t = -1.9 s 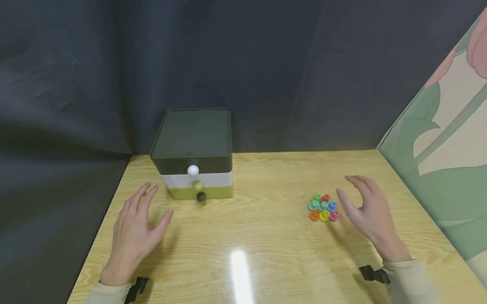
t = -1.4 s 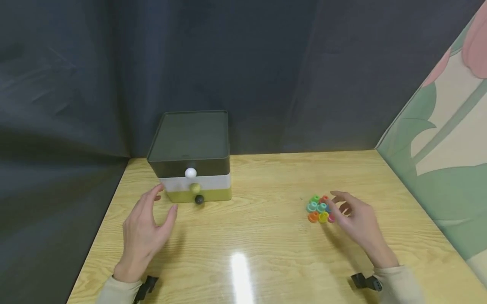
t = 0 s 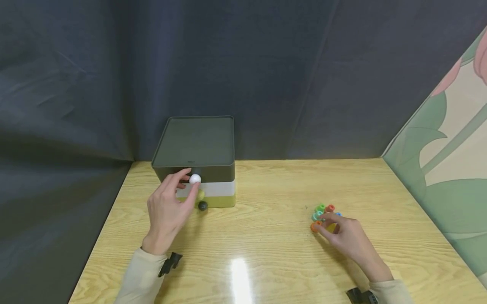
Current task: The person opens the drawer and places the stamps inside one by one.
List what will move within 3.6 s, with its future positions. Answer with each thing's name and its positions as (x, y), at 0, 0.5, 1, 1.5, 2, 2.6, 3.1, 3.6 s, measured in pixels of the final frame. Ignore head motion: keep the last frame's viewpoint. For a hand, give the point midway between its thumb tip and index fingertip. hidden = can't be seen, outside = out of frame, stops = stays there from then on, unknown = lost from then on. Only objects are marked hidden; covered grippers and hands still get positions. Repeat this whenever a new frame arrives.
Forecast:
dark green drawer with white knob: (196, 174) (196, 175) (195, 176) (194, 181) (193, 186) (192, 191) (192, 194) (191, 196)
orange stamp: (315, 227) (314, 227) (314, 227) (315, 222) (316, 214) (314, 204) (307, 197) (294, 190)
left hand: (199, 178) (201, 182) (200, 184) (199, 190) (198, 196) (198, 202) (197, 206) (196, 207)
right hand: (321, 225) (318, 229) (320, 227) (322, 224) (323, 215) (321, 204) (314, 197) (303, 190)

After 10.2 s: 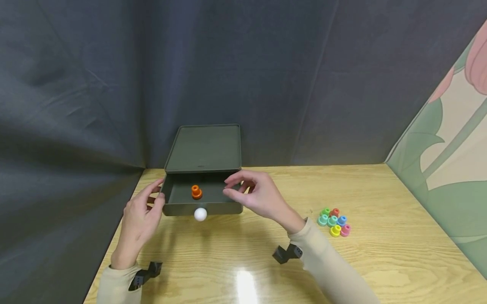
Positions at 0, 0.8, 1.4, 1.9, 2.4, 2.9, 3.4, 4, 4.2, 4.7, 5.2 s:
pink stamp: (345, 231) (345, 231) (345, 231) (345, 231) (345, 231) (345, 231) (344, 228) (344, 228) (346, 228) (346, 223) (340, 208)
right hand: (230, 190) (258, 197) (285, 204) (314, 211) (340, 219) (351, 223) (349, 226) (349, 228) (350, 227) (350, 221) (345, 205)

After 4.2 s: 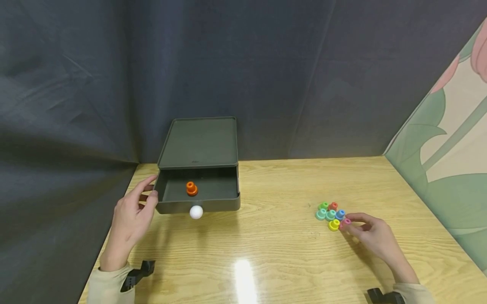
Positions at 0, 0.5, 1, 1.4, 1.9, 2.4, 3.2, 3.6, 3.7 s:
pink stamp: (345, 224) (346, 220) (341, 205) (320, 195) (302, 191) (280, 189) (259, 185) (246, 180) (244, 179)
right hand: (349, 221) (349, 216) (345, 200) (325, 190) (306, 187) (284, 186) (264, 182) (251, 178) (250, 176)

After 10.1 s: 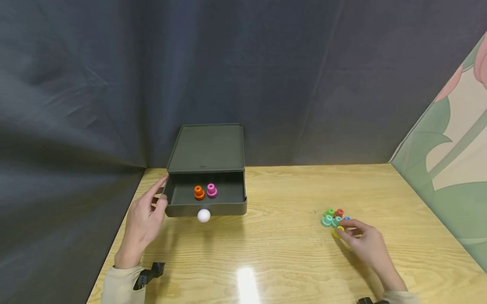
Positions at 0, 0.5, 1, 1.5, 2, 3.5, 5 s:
yellow stamp: (338, 231) (339, 232) (338, 231) (337, 230) (339, 224) (315, 206) (272, 192)
right hand: (342, 228) (342, 229) (343, 231) (342, 228) (345, 220) (320, 200) (278, 187)

